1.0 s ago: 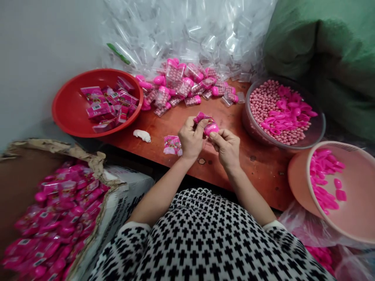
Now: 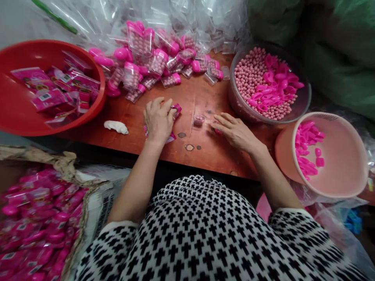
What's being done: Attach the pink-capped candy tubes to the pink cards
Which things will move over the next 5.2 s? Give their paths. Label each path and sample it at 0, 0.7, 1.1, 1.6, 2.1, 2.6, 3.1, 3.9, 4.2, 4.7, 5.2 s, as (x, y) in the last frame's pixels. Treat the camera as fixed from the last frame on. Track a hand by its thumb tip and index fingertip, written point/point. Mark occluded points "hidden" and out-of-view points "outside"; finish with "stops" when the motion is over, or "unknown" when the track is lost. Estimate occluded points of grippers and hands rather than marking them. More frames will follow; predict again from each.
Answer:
clear candy tube: (199, 121) (199, 121) (199, 120) (196, 118) hidden hidden hidden hidden hidden (193, 127) (193, 127)
pink tube cap: (217, 130) (219, 128) (216, 115) (199, 114) (198, 118) (198, 118) (198, 118) (197, 118) (199, 120) stops
pink printed card: (176, 110) hidden hidden hidden hidden hidden hidden hidden hidden hidden (174, 128)
right hand: (224, 132)/(211, 127) (216, 132)/(218, 128) (211, 122)/(219, 117) (199, 117)/(199, 112) (199, 119)/(201, 119) (202, 119)/(203, 116) (205, 121)/(198, 112) (200, 121)/(197, 113) (199, 125)/(194, 108) (198, 127)/(199, 105) (177, 133)/(181, 120)

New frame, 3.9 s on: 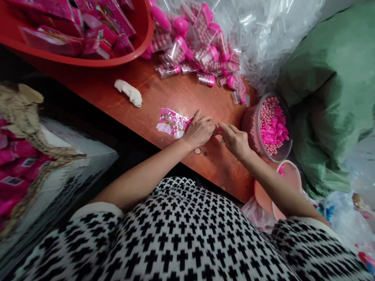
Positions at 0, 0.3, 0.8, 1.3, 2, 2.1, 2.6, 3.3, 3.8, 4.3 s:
clear candy tube: hidden hidden (221, 138) (221, 138) (221, 138) (221, 138) (222, 135) (199, 150) (200, 149) (197, 152)
pink tube cap: (219, 129) (222, 132) (225, 134) (225, 134) (225, 134) (225, 134) (225, 130) (201, 137) (201, 136) (197, 140)
pink printed card: hidden hidden hidden (194, 128) (187, 130) (187, 129) (184, 126) (182, 125) (183, 125) (188, 127)
left hand: (216, 130)/(214, 132) (215, 132)/(214, 133) (211, 128)/(217, 115) unknown
right hand: (220, 132)/(217, 124) (218, 136)/(220, 120) (218, 137)/(225, 119) (198, 134)/(203, 124) (201, 143)/(203, 139) (210, 147)/(211, 146) (217, 137)/(217, 134) (197, 150)/(197, 145) (197, 148)/(197, 145) (194, 149)/(194, 147)

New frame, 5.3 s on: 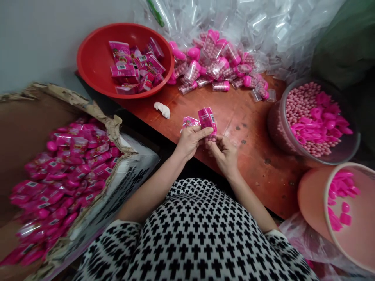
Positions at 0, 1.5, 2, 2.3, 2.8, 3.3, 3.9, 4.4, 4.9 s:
pink printed card: hidden (200, 130) (202, 130) (199, 125) (199, 127) (192, 123) (189, 125) (188, 124) (188, 118)
pink-capped candy tube: hidden hidden hidden hidden hidden hidden (240, 107) (199, 135) (199, 134)
left hand: (215, 129)/(212, 133) (146, 130)/(149, 118) (201, 136)/(202, 131) (202, 134)/(196, 121) (201, 127)/(196, 130) (190, 122)/(187, 125) (181, 118)/(180, 122) (182, 118)/(183, 121) (193, 119)/(192, 123)
right hand: (210, 142)/(210, 139) (213, 133)/(215, 136) (211, 130)/(213, 131) (204, 125)/(209, 119) unknown

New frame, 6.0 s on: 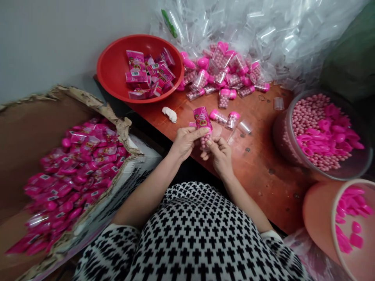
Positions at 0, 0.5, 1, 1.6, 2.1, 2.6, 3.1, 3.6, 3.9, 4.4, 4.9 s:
pink printed card: (202, 119) (206, 120) (205, 120) (202, 127) (191, 132) hidden hidden hidden hidden hidden hidden
pink-capped candy tube: (205, 138) (207, 139) (207, 139) (203, 143) (197, 138) hidden hidden hidden hidden hidden hidden
pink printed card: hidden hidden hidden hidden hidden (198, 130) (202, 129) (186, 133) (195, 131) (185, 139) (192, 133)
left hand: (210, 130)/(207, 136) (213, 132)/(209, 138) (212, 133)/(209, 138) (210, 138)/(206, 144) (194, 142)/(193, 144) (199, 139)/(197, 129) (203, 138)/(202, 129) (189, 133)/(188, 136) (200, 138)/(196, 140) (187, 136)/(186, 140) (195, 132)/(192, 136)
right hand: (207, 141)/(208, 141) (209, 140)/(209, 143) (209, 142)/(210, 143) (207, 144)/(207, 144) (198, 145)/(203, 144) (216, 137)/(218, 141) (206, 131)/(211, 126) (201, 130)/(206, 124) (204, 132)/(205, 127) (209, 133)/(211, 127) (234, 121)/(239, 122)

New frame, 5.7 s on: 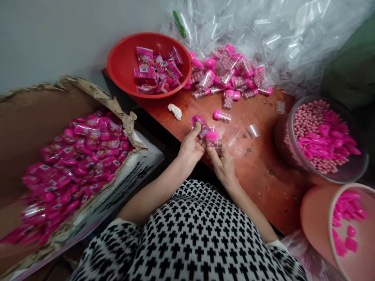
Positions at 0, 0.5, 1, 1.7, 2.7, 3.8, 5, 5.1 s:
pink printed card: (200, 126) (202, 124) (207, 120) (206, 118) (198, 123) (207, 125) (209, 122) (209, 122)
left hand: (199, 120)/(201, 125) (206, 121)/(204, 129) (214, 126)/(210, 134) (218, 126)/(214, 132) (201, 120)/(199, 123) (207, 122)/(206, 126) (219, 129)/(217, 133) (219, 129)/(216, 133)

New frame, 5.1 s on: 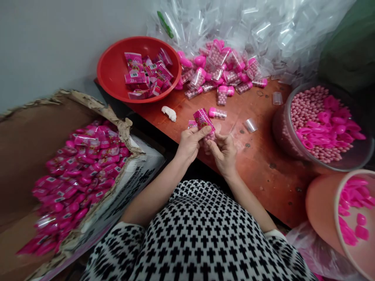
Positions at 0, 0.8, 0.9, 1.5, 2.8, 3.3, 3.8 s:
pink printed card: (203, 120) (199, 124) (198, 128) hidden hidden hidden hidden
pink-capped candy tube: (210, 136) (202, 136) (202, 137) hidden hidden hidden hidden
pink printed card: hidden hidden hidden (204, 133) (205, 128) (197, 131) (192, 126)
left hand: (213, 127)/(211, 131) (207, 134)/(207, 138) (208, 137)/(207, 144) (203, 140)/(199, 129) (206, 134)/(199, 121) (202, 134)/(199, 139) (191, 122)/(190, 125)
right hand: (208, 142)/(215, 138) (205, 143)/(211, 138) (203, 142)/(210, 139) (223, 131)/(227, 135) (212, 126)/(217, 122) (217, 119)/(217, 112) (216, 120)/(215, 125)

